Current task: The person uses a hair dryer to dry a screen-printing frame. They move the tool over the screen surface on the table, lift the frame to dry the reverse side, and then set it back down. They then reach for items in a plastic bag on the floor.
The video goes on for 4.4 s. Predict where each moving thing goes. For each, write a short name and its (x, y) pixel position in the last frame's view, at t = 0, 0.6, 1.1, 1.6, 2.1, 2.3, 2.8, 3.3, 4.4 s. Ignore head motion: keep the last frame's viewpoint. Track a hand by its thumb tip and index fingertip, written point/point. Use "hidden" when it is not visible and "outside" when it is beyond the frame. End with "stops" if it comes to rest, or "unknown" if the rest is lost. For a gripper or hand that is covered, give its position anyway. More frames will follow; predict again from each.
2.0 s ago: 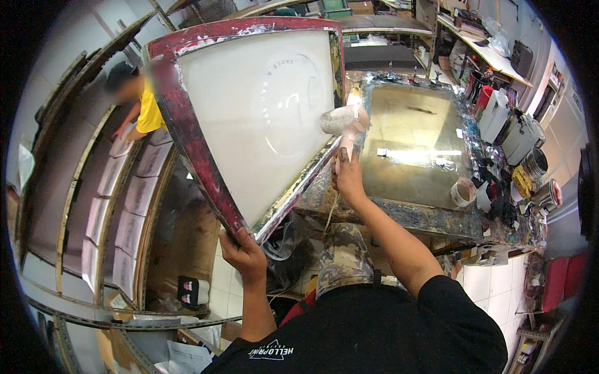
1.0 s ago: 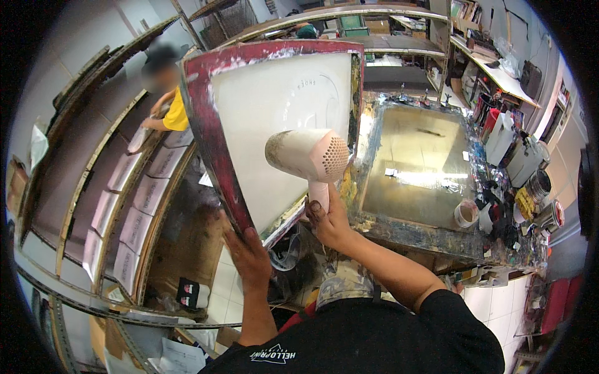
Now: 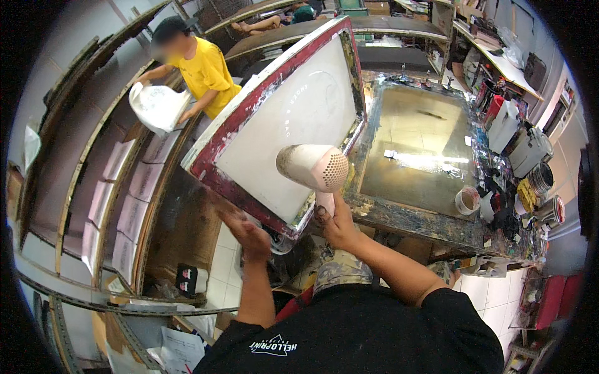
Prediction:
pale pink hair dryer: (315, 169) (352, 110) (308, 149) (367, 69) (373, 72) (373, 101) (364, 87) (369, 121) (367, 111)
left hand: (240, 220)/(220, 191) (202, 163)/(211, 145) (201, 161)/(205, 144) (213, 161)/(211, 147) (216, 160)/(208, 147) (217, 161)/(207, 148) (219, 162)/(209, 148) stops
right hand: (319, 207)/(322, 184) (346, 144)/(339, 149) (312, 187)/(309, 180) (359, 94)/(348, 100) (366, 89)/(358, 102) (366, 115)/(358, 120) (359, 108)/(348, 119) (362, 134)/(352, 144) (361, 134)/(351, 143)

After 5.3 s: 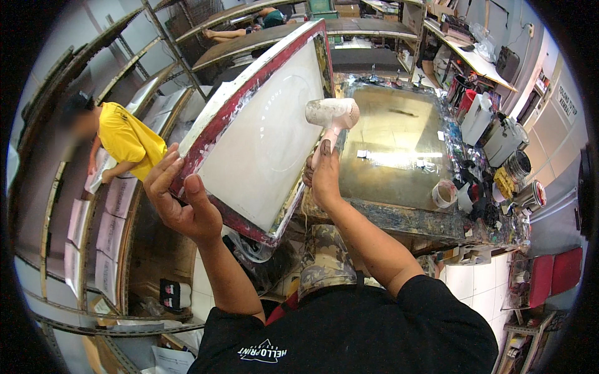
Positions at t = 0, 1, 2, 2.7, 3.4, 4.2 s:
pale pink hair dryer: (333, 116) (330, 111) (297, 123) (276, 157) (341, 81) (337, 111)
right hand: (327, 140)/(319, 150) (324, 137)/(316, 148) (297, 163)/(292, 169) (278, 204)/(278, 184) (333, 99)/(325, 106) (333, 127)/(323, 138)

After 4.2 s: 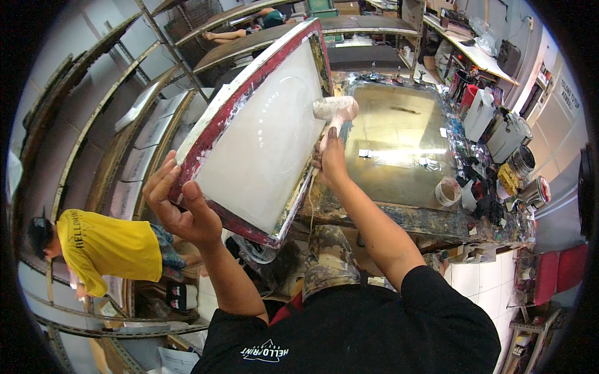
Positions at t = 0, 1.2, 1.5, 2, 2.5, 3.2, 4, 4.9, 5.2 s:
red-framed printing screen: (260, 140) (261, 144) (259, 143) (262, 139) (263, 139) (260, 143) (254, 138) (227, 163) (223, 152)
pale pink hair dryer: (337, 110) (310, 150) (308, 144) (278, 171) (293, 185) (310, 114) (272, 171) (299, 134) (281, 167)
left hand: (188, 183)/(176, 169) (191, 184)/(177, 169) (193, 184)/(178, 170) (190, 184)/(175, 168) (188, 184)/(176, 169) (186, 184)/(174, 168) (191, 184)/(175, 169) (206, 178)/(184, 168) (205, 177)/(184, 168)
right hand: (334, 127)/(324, 138) (311, 184)/(302, 195) (310, 183)/(301, 191) (289, 215)/(278, 215) (300, 222)/(292, 218) (310, 150)/(301, 160) (282, 214)/(277, 206) (305, 174)/(297, 177) (294, 213)/(286, 196)

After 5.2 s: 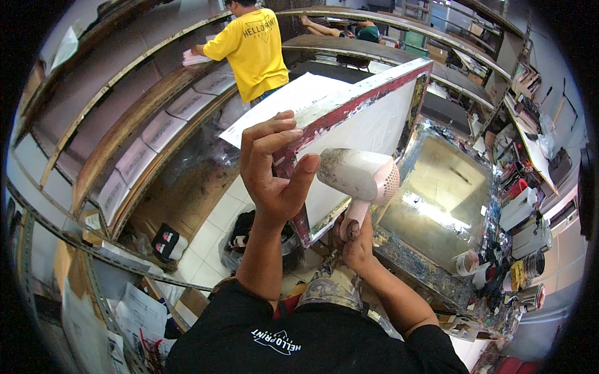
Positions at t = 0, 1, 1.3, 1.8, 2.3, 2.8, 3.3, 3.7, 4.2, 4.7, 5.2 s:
red-framed printing screen: (348, 142) (347, 144) (344, 152) (355, 151) (361, 152) (364, 151) (364, 154) (361, 155) (366, 148) (367, 153) (369, 149)
pale pink hair dryer: (360, 178) (378, 171) (383, 165) (355, 196) (393, 151) (419, 147) (376, 203) (342, 208) (343, 179) (430, 112) (415, 150)
left hand: (318, 155)/(297, 134) (321, 154)/(297, 134) (320, 154)/(297, 133) (321, 156)/(297, 133) (306, 154)/(288, 132) (296, 147)/(283, 126) (296, 145)/(281, 122) (301, 145)/(286, 125) (291, 145)/(289, 128) (296, 149)/(291, 129) (286, 150)/(284, 128)
right hand: (357, 225)/(347, 205) (375, 213)/(364, 197) (373, 214)/(358, 204) (361, 235)/(351, 209) (381, 189)/(369, 185) (412, 158)/(400, 164) (370, 228)/(359, 235) (340, 245)/(334, 232) (338, 223)/(331, 208) (418, 138)/(404, 141) (406, 164)/(395, 169)

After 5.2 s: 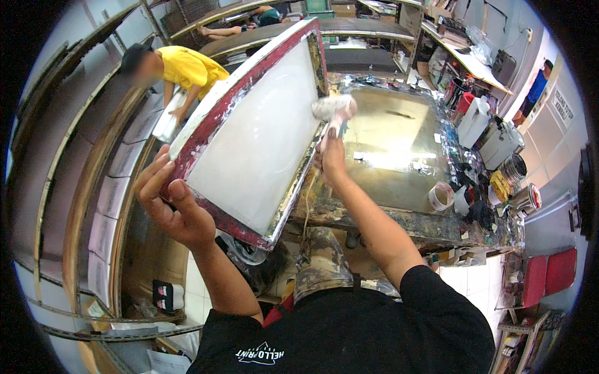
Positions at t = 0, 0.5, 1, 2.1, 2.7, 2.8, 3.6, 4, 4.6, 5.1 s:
red-framed printing screen: (255, 142) (259, 137) (265, 138) (280, 134) (281, 129) (273, 132) (281, 130) (280, 129) (255, 147) (249, 145)
pale pink hair dryer: (335, 110) (325, 68) (311, 177) (283, 213) (333, 112) (323, 120) (312, 153) (297, 172) (315, 147) (307, 123)
left hand: (173, 186)/(167, 165) (170, 185)/(166, 164) (171, 186)/(166, 164) (162, 186)/(163, 161) (159, 182)/(161, 159) (161, 180)/(162, 157) (165, 182)/(164, 160) (162, 186)/(161, 163) (176, 179)/(168, 161) (171, 176)/(164, 160)
right hand: (331, 128)/(323, 138) (325, 106)/(309, 116) (311, 203)/(305, 207) (294, 244)/(290, 237) (327, 128)/(317, 138) (326, 136)/(318, 145) (313, 190)/(310, 186) (303, 208)/(301, 197) (311, 195)/(308, 185) (304, 166)/(305, 160)

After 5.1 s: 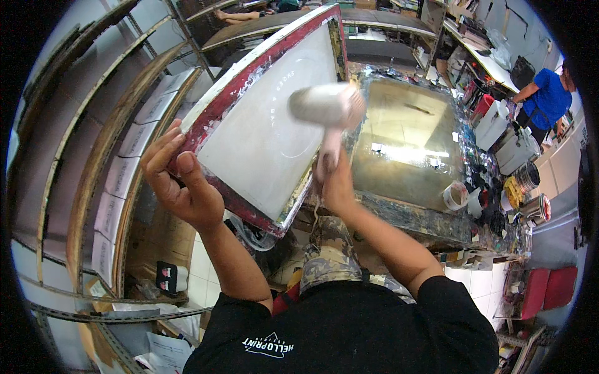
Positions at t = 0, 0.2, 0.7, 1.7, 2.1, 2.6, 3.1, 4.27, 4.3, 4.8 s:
red-framed printing screen: (271, 126) (267, 127) (266, 113) (274, 119) (273, 121) (273, 119) (271, 123) stops
pale pink hair dryer: (328, 109) (354, 62) (276, 152) (362, 52) (341, 74) (299, 156) (358, 76) (360, 94) (361, 94) (322, 152)
left hand: (186, 154)/(179, 137) (185, 158)/(178, 140) (179, 161)/(174, 141) (189, 166)/(184, 143) (186, 165)/(181, 143) (177, 159)/(176, 139) (182, 158)/(178, 139) (186, 158)/(179, 139) (187, 158)/(180, 139) (179, 158)/(177, 140)
right hand: (323, 154)/(323, 147) (347, 94)/(338, 104) (292, 189)/(290, 165) (358, 74)/(349, 85) (342, 107)/(330, 117) (312, 190)/(305, 182) (354, 97)/(346, 107) (358, 112)/(348, 122) (358, 112)/(349, 121) (327, 186)/(320, 189)

